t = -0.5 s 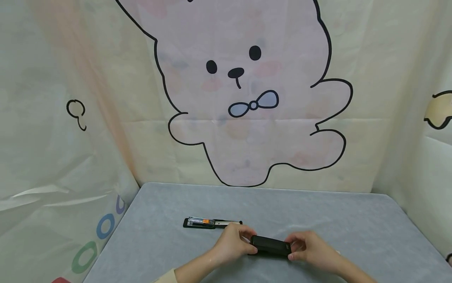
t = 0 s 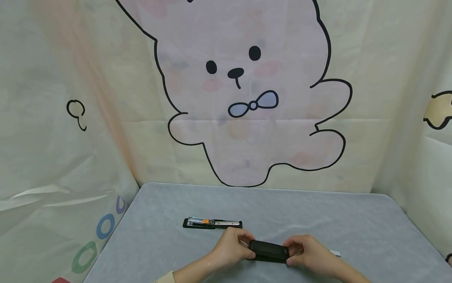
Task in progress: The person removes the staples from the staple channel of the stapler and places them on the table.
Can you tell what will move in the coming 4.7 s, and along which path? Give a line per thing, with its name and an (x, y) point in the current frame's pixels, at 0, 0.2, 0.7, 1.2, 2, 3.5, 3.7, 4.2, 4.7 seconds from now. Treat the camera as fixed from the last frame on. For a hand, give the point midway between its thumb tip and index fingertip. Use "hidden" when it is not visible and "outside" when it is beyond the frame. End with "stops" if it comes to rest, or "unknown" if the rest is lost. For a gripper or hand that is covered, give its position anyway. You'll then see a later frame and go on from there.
left hand: (259, 252) (258, 252) (248, 251) (251, 257) stops
right hand: (289, 258) (288, 257) (279, 249) (265, 251) (261, 252) (274, 247) (277, 246) (287, 246) (300, 245)

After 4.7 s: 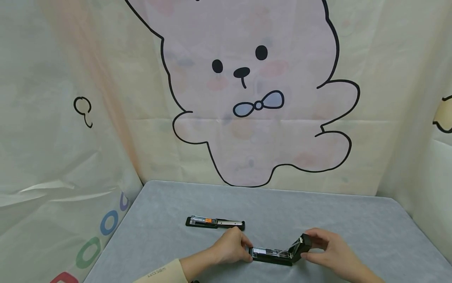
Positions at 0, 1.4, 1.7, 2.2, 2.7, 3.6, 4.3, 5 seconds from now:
black stapler: (279, 255) (286, 256) (287, 256) (286, 256) (279, 256) (299, 254) (302, 254) (304, 254)
right hand: (304, 246) (321, 260) (318, 252) (305, 239) (286, 251) (269, 260) (267, 255) (266, 253)

